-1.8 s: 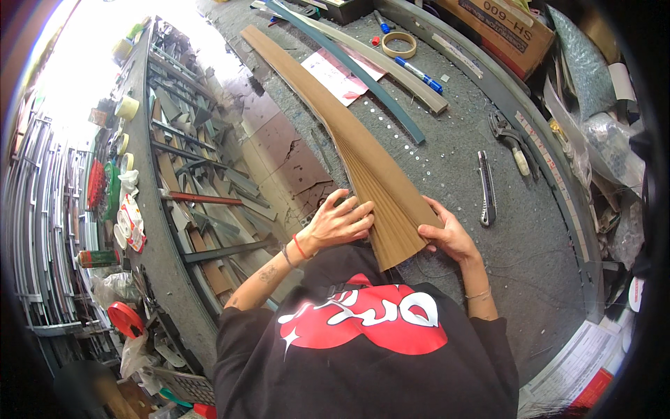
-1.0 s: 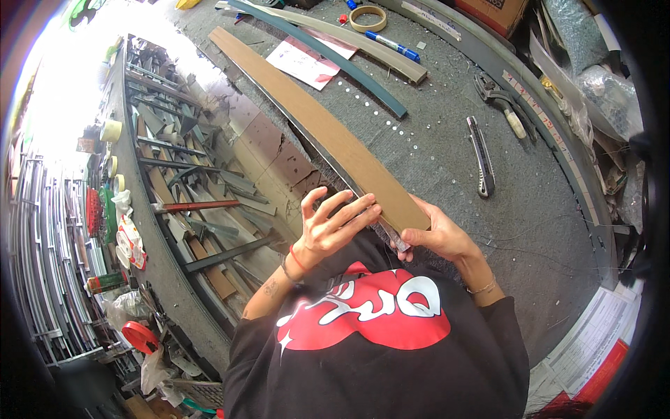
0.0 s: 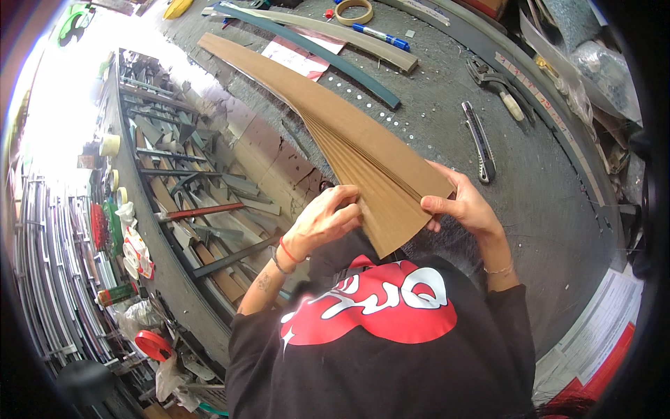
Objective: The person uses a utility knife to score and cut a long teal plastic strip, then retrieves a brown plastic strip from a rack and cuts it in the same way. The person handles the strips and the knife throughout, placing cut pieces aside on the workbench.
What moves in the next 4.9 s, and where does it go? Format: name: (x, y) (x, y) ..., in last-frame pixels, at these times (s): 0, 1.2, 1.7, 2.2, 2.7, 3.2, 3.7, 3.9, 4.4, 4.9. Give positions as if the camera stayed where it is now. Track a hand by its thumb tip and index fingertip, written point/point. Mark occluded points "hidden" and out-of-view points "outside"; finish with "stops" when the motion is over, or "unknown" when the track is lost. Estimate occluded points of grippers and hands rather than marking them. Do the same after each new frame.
brown pleated strip: (333, 119) (333, 123) (332, 120) (326, 121) (314, 109) (309, 118) stops
left hand: (349, 217)/(359, 209) (352, 215)/(365, 202) (352, 213)/(364, 200) (354, 214)/(368, 198) (363, 212)/(370, 201) (365, 216)/(370, 213) (360, 223)/(373, 204) (362, 224)/(369, 209) (360, 215)/(368, 204) (359, 215)/(369, 203)
right hand: (422, 203)/(414, 167) (419, 206)/(416, 169) (421, 205)/(416, 170) (420, 206)/(415, 172) (421, 205)/(416, 173) (416, 212)/(410, 180) (412, 216)/(407, 184) (410, 221)/(404, 188) (408, 221)/(404, 188) (412, 216)/(407, 184)

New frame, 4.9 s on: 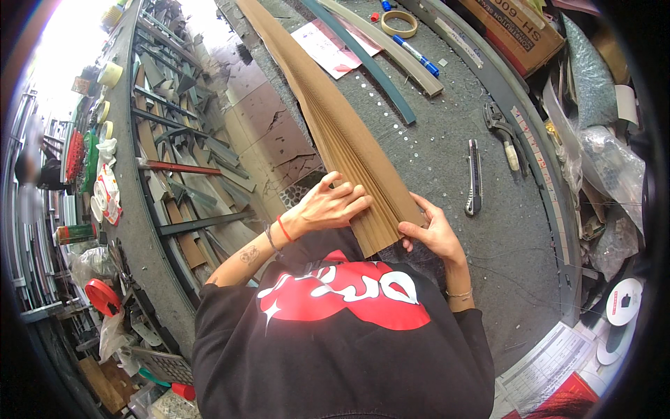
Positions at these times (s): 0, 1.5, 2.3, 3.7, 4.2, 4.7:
utility knife: (473, 177) (473, 177) (473, 177) (503, 218) (484, 210) (476, 203)
left hand: (345, 212)/(361, 204) (343, 212)/(357, 204) (369, 230)/(379, 198) (386, 231)/(387, 215) unknown
right hand: (399, 226)/(399, 196) (408, 218)/(408, 192) (423, 217)/(433, 195) (491, 252)/(510, 213) (478, 239)/(483, 208) (465, 233)/(474, 209)

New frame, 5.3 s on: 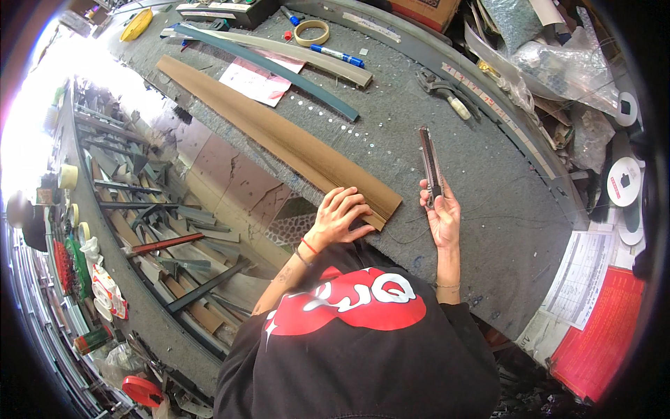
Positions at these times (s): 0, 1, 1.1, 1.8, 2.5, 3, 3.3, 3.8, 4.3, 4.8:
utility knife: (430, 168) (434, 160) (435, 158) (413, 154) (411, 151) (394, 160) (365, 189) (363, 184) (365, 187) (360, 183)
left hand: (371, 226)/(367, 211) (367, 211)/(365, 210) (367, 211)/(364, 210) (365, 212)/(364, 212) (367, 211)/(365, 209) (372, 209)/(372, 207) (361, 192)/(376, 184) (361, 183)/(373, 186) (360, 186)/(374, 192) (362, 188)/(377, 192)
right hand: (439, 197)/(433, 172) (432, 186)/(428, 167) (433, 187)/(428, 168) (422, 178)/(411, 161) (424, 181)/(414, 157) (408, 187)/(396, 165) (389, 216)/(370, 193) (382, 216)/(367, 197) (381, 217)/(372, 202) (376, 207)/(371, 204)

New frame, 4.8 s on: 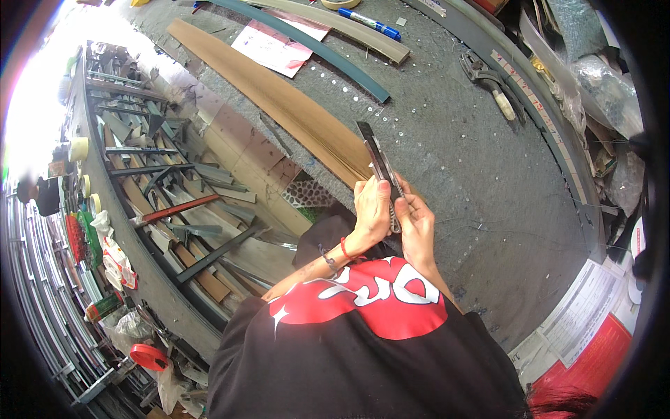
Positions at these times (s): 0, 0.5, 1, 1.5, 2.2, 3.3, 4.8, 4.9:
brown pleated strip: (289, 105) (288, 109) (294, 110) (295, 111) (293, 110) (302, 117) stops
utility knife: (382, 176) (418, 167) (474, 156) (470, 152) (491, 158) (462, 296) (474, 308) (462, 294)
left hand: (383, 182)/(400, 185) (387, 201)/(396, 185) (394, 217)/(392, 206) (393, 212)/(390, 206) (390, 210)/(388, 205) (380, 205)/(384, 198) (380, 213)/(388, 212) (379, 216)/(390, 216)
right hand: (396, 203)/(392, 196) (419, 195)/(410, 188) (475, 174)/(465, 153) (476, 167)/(461, 145) (491, 171)/(484, 153) (457, 302)/(462, 285) (462, 319)/(473, 304) (461, 305)/(468, 286)

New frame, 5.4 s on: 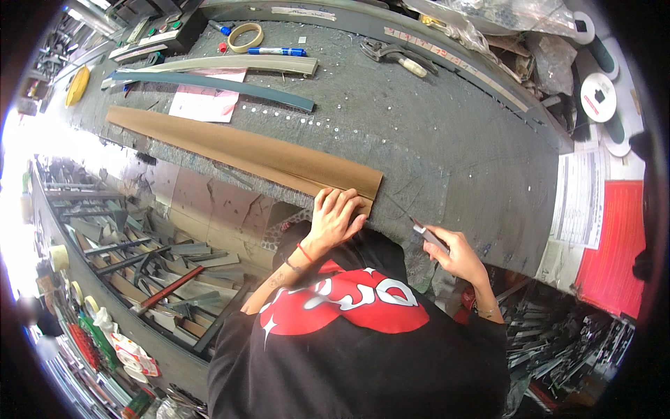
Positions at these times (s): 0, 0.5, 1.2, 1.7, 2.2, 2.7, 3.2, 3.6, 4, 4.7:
brown pleated strip: (239, 149) (239, 148) (240, 148) (236, 146) (231, 143) (202, 122) (210, 128) (202, 136) (204, 136) (207, 135)
utility knife: (427, 234) (423, 230) (420, 222) (409, 215) (351, 187) (188, 111) (265, 113) (294, 163) (290, 165) (256, 158)
left hand: (363, 214)/(360, 201) (361, 214)/(359, 204) (358, 215)/(359, 201) (352, 216)/(350, 200) (323, 211)/(316, 196) (299, 188)/(297, 163) (309, 206)/(313, 181) (307, 199)/(300, 185) (305, 196)/(303, 181) (290, 193)/(287, 182)
right hand: (427, 244)/(424, 230) (425, 241)/(421, 233) (425, 233)/(421, 221) (415, 225)/(411, 211) (355, 199)/(353, 187) (188, 125)/(192, 112) (259, 124)/(265, 110) (302, 175)/(299, 160) (298, 177)/(297, 163) (260, 166)/(260, 153)

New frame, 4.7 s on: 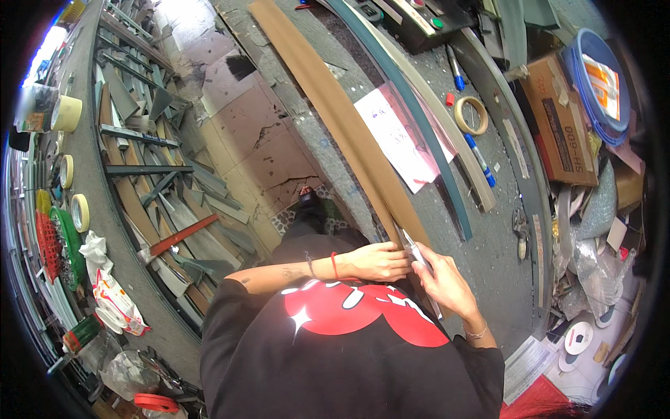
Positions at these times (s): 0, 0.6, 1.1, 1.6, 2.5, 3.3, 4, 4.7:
brown pleated strip: (358, 149) (340, 117) (335, 100) (323, 90) (329, 94) (319, 78) (361, 163) (406, 241)
utility knife: (414, 249) (295, 55) (290, 34) (305, 60) (300, 52) outside (482, 269) (448, 333)
left hand: (400, 276)/(405, 268) (380, 220)/(389, 208) (372, 187)/(372, 174) (348, 140)/(347, 129) (348, 136)/(350, 129) (349, 137)/(352, 129) (413, 304)/(426, 294) (414, 295)/(426, 291)
right hand: (417, 264)/(416, 245) (293, 61)/(302, 65) (289, 41)/(293, 48) (309, 67)/(316, 73) (299, 55)/(307, 63) outside (474, 282)/(484, 263) (444, 341)/(453, 330)

